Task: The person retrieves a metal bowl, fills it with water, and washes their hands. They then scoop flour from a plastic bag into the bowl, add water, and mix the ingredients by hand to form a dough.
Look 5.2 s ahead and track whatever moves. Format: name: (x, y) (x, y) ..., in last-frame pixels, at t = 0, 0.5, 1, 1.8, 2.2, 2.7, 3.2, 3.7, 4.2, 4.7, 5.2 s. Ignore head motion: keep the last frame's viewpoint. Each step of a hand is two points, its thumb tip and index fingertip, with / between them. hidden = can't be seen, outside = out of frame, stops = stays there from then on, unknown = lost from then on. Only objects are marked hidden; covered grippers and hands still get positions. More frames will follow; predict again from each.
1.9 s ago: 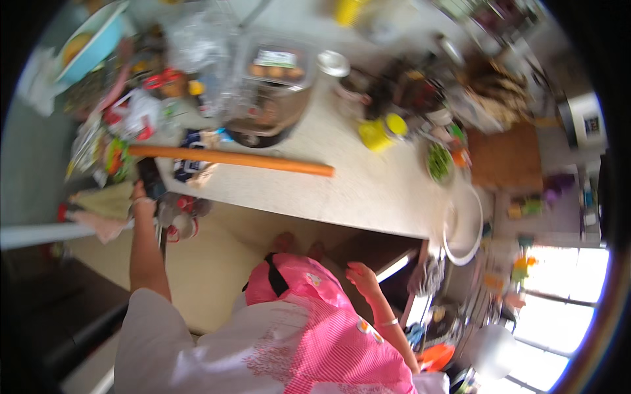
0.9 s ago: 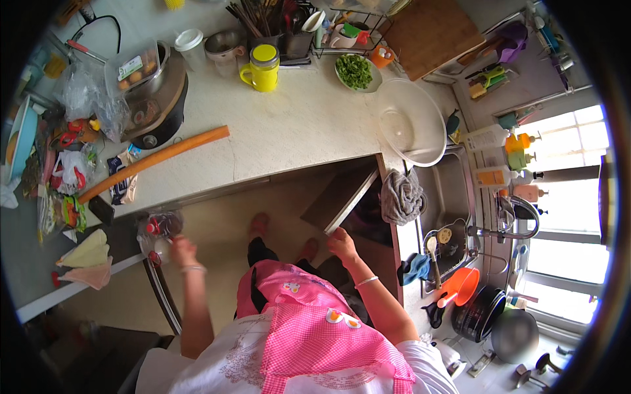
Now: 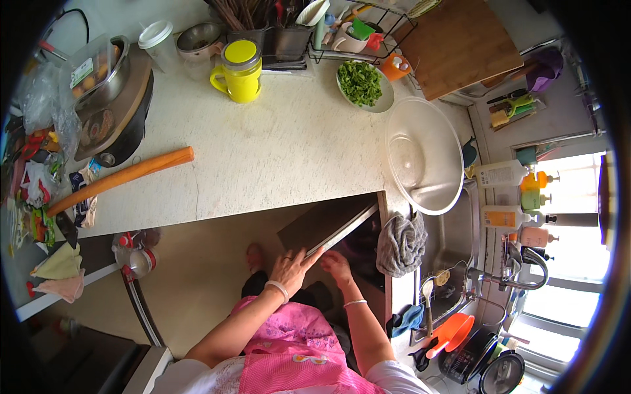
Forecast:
small steel bowl: hidden hidden hidden hidden hidden hidden (361, 242) (338, 260) (347, 240) hidden hidden
translucent plastic basin: (422, 156) (422, 156) (422, 156) (422, 156) (422, 156) (422, 156) (422, 156) (422, 156) (422, 156) (422, 156) (421, 175)
brown cabinet door: (330, 225) (332, 214) (336, 210) (334, 216) (334, 219) (329, 220) (329, 228) stops
left hand: (299, 268)/(321, 248) (297, 261)/(316, 246) (303, 257)/(312, 252) (301, 257)/(312, 251) (301, 258)/(313, 249) (299, 258)/(312, 249) (346, 253)/(346, 241) (324, 257)/(321, 257) (308, 259)/(302, 260) (316, 268)/(312, 268) (309, 278)/(303, 276)
right hand: (326, 258)/(324, 252) (340, 243)/(342, 236) (345, 232)/(347, 227) (352, 235)/(354, 231) (358, 237)/(360, 234) (364, 233)/(365, 230) (358, 245)/(359, 242) (322, 278)/(326, 273) (347, 251)/(351, 245) (358, 259)/(357, 255) (432, 235)/(431, 222)

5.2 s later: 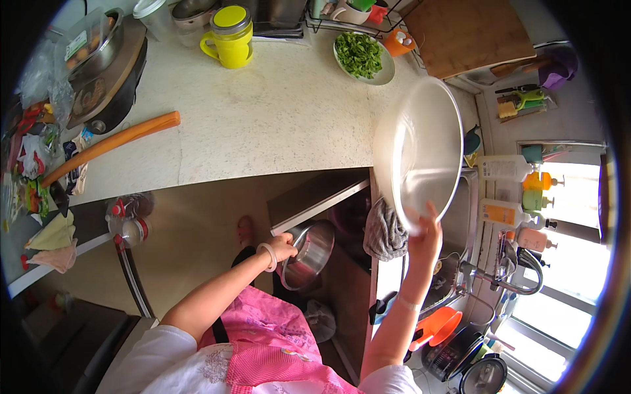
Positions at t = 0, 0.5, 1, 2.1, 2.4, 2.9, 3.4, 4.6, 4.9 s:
large stainless steel bowl: (307, 255) (288, 255) (250, 272) (478, 234) (451, 243) (440, 223) (431, 229) (443, 246) (447, 248)
translucent plastic basin: (420, 155) (326, 283) hidden hidden hidden hidden hidden hidden hidden
chrome faucet handle: hidden hidden hidden (477, 278) (461, 271) stops
left hand: (294, 253)/(288, 251) (281, 249)/(281, 246) (241, 263)/(237, 258) (466, 240)/(469, 230) (445, 241)/(443, 235) (429, 226)/(427, 220) (431, 227)/(430, 223) (438, 222)/(438, 221) (441, 230)/(441, 230)
right hand: (426, 221)/(427, 207) (332, 324)/(325, 317) (339, 239)/(336, 234) (472, 289)/(479, 286) (454, 284)/(454, 282) (458, 267)/(462, 262) (433, 241)/(431, 239) (443, 220)/(461, 198) (456, 224)/(475, 204)

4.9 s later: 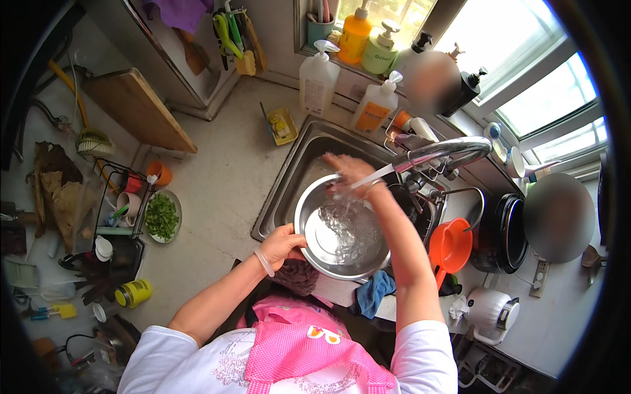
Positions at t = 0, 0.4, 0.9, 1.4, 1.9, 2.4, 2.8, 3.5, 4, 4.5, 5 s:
large stainless steel bowl: (344, 227) (338, 214) (326, 203) (339, 189) (328, 149) (285, 185) (248, 186) (222, 199) stops
left hand: (307, 240)/(311, 234) (310, 237)/(310, 233) (297, 224)/(297, 220) (312, 214)/(313, 207) (293, 191)/(291, 192) (228, 209)/(229, 216) (215, 230)/(211, 229) (314, 190)/(327, 196) (361, 188)/(354, 186) (366, 171)/(366, 181) (368, 182)/(367, 174)
right hand: (335, 194)/(328, 156) (344, 224)/(345, 212) (368, 216)/(367, 208) (375, 235)/(381, 222) (353, 243)/(352, 236) (339, 193)/(338, 190) (343, 173)/(341, 178) (349, 176)/(337, 172) (341, 184)/(343, 176) (354, 198)/(356, 179) (366, 162)/(356, 170)

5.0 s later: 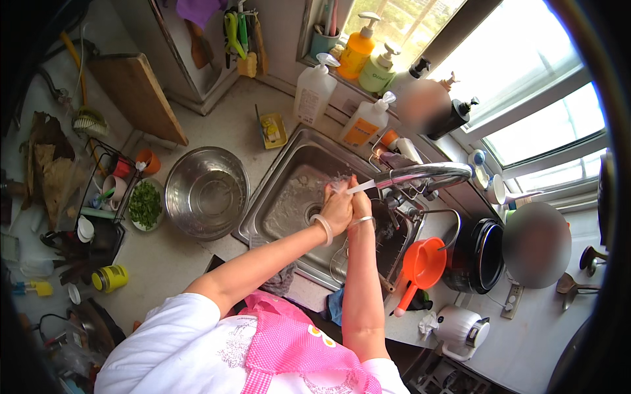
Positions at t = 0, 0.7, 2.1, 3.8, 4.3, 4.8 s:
large stainless steel bowl: (207, 193) (207, 193) (207, 193) (207, 193) (207, 193) (229, 196)
gray dish towel: (280, 280) (280, 280) (280, 280) (280, 280) (263, 286) (333, 323)
left hand: (349, 194)/(349, 186) (366, 191)/(365, 188) (354, 192)/(355, 197) (313, 215)/(313, 213) (203, 234)/(207, 239) (233, 231)/(229, 225)
right hand: (349, 174)/(338, 181) (349, 178)/(348, 179) (357, 173)/(355, 172) (347, 226)/(345, 220) (293, 285)/(295, 285) (353, 289)/(352, 281)

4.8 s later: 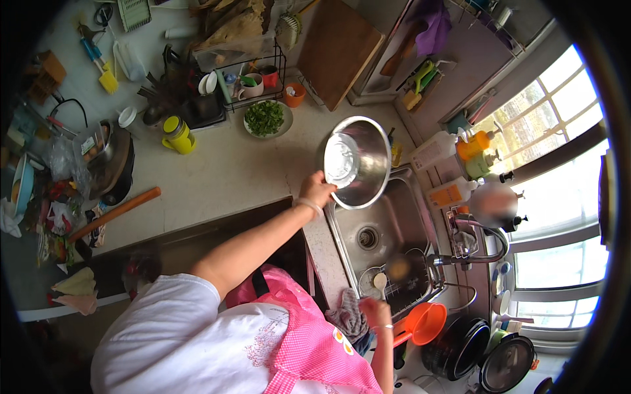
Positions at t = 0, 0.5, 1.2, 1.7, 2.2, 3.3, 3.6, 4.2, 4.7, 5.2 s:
large stainless steel bowl: (356, 163) (408, 245) (208, 193) (187, 187) (187, 187) (93, 356) (76, 364) (38, 321) (31, 302) (29, 299)
left hand: (336, 187)/(335, 181) (368, 261)/(363, 258) (205, 225)/(206, 217) (205, 222)/(210, 230) (237, 265)/(233, 261) (103, 377)/(108, 375) (93, 380)/(93, 378) (47, 333)/(48, 332) (36, 311)/(38, 311) (40, 301)/(44, 300)
right hand: (364, 307)/(366, 300) (405, 242)/(423, 229) (302, 218)/(313, 201) (272, 207)/(273, 199) (283, 209)/(291, 205) (104, 343)/(104, 341) (75, 350)/(77, 347) (66, 324)/(67, 321) (60, 276)/(62, 272) (59, 253)/(59, 245)

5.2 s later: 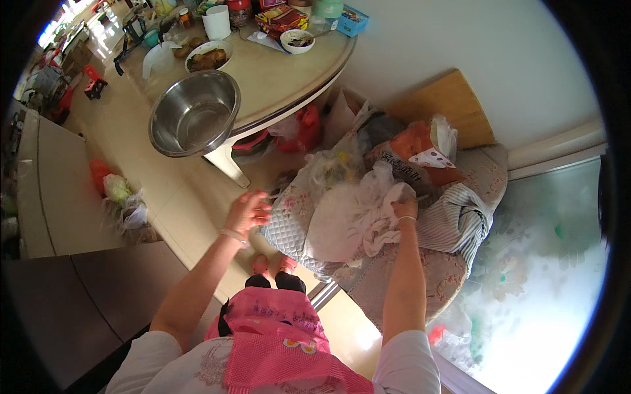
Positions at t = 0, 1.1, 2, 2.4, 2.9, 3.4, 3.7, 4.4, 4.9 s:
white plastic flour bag: (357, 214) (347, 221) (345, 239) (353, 242) (351, 228) (341, 247) (364, 243) (353, 260) (357, 267)
left hand: (260, 193)/(265, 196) (354, 237)/(355, 234) (342, 218)/(338, 208) (319, 270)/(312, 264) (370, 225)/(391, 218) (348, 213)/(347, 208) (348, 209)/(342, 201) (353, 226)/(345, 219) (354, 230)/(347, 222)
right hand: (393, 204)/(400, 195) (352, 250)/(352, 251) (367, 245)/(368, 242) (383, 244)/(385, 245) (349, 246)/(352, 245) (356, 261)/(356, 257) (391, 245)/(395, 247) (354, 249)/(370, 240) (356, 254)/(371, 245)

